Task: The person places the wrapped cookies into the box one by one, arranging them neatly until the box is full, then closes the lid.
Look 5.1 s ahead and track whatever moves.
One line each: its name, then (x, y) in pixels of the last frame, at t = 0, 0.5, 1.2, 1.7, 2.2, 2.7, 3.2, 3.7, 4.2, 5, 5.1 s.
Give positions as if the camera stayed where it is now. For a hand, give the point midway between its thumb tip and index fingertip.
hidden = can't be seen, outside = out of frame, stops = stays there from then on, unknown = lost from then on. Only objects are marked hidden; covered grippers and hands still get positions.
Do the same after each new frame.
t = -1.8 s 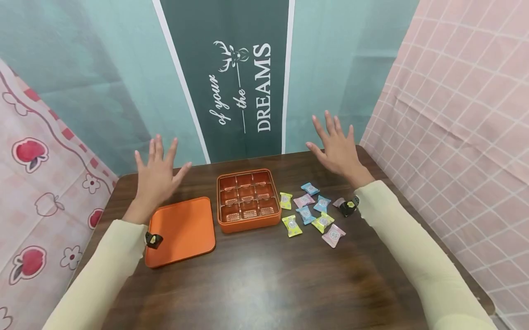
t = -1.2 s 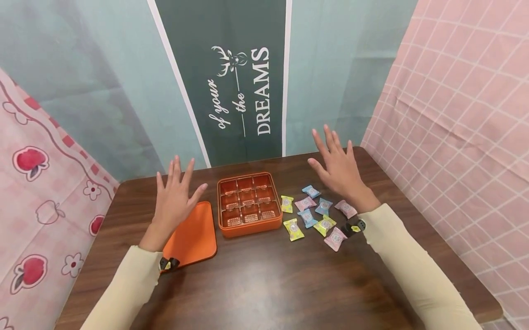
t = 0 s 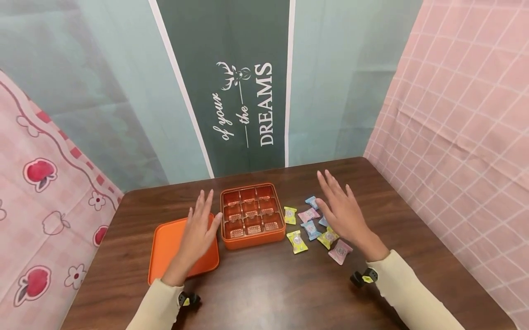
right hand: (324, 188) (324, 199) (320, 215) (316, 222) (304, 231) (301, 235) (296, 243) (293, 242) (294, 244) (299, 241) (302, 243)

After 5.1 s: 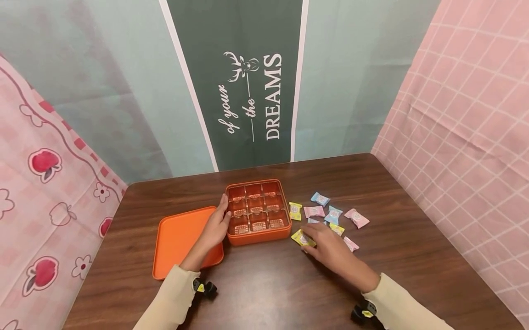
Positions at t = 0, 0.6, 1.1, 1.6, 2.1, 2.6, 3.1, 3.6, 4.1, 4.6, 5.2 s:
yellow wrapped cookie: (302, 238) (300, 240) (300, 240) (301, 236) (300, 232) (299, 226) (295, 220) (290, 218) (284, 217) (281, 217) (278, 220)
right hand: (307, 241) (310, 243) (310, 243) (310, 238) (309, 236) (307, 230) (303, 224) (298, 221) (290, 220) (288, 220) (286, 223)

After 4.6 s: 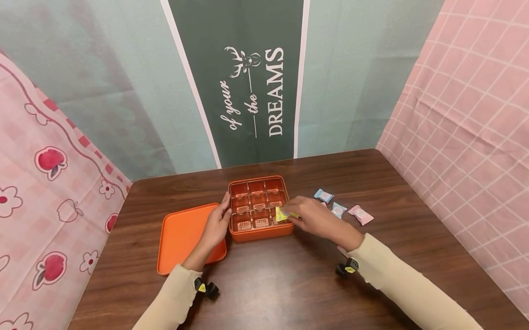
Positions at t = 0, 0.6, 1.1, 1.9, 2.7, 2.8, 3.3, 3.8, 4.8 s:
right hand: (291, 218) (288, 220) (287, 221) (285, 220) (297, 208) (299, 206) (311, 202) (323, 198) (330, 199)

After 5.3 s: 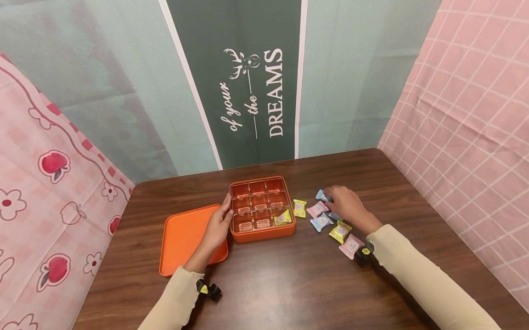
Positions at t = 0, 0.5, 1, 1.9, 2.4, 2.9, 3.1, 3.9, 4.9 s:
blue wrapped cookie: (322, 196) (322, 196) (318, 193) (303, 191) (291, 193) (283, 197) (281, 197) (278, 199) (278, 203)
right hand: (332, 199) (331, 198) (327, 195) (312, 193) (300, 195) (291, 200) (289, 200) (286, 201) (284, 201)

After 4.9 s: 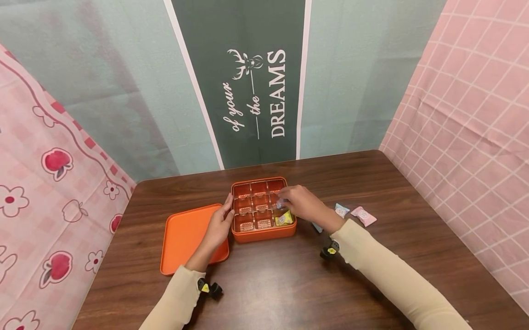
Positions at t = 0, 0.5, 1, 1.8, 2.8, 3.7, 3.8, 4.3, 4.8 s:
right hand: (285, 202) (282, 202) (282, 203) (280, 205) (297, 204) (308, 212) stops

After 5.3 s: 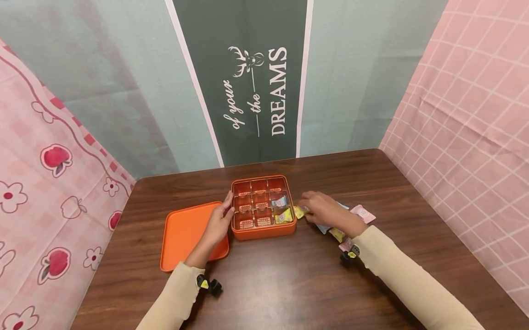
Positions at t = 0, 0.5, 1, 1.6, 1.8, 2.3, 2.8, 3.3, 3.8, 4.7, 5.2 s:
yellow wrapped cookie: (301, 212) (303, 210) (306, 208) (307, 201) (305, 200) (299, 202) (291, 206) (284, 208) (276, 211) (265, 215) (263, 218)
right hand: (307, 213) (308, 211) (312, 209) (314, 203) (313, 203) (307, 204) (299, 209) (292, 212) (284, 214) (272, 217) (270, 220)

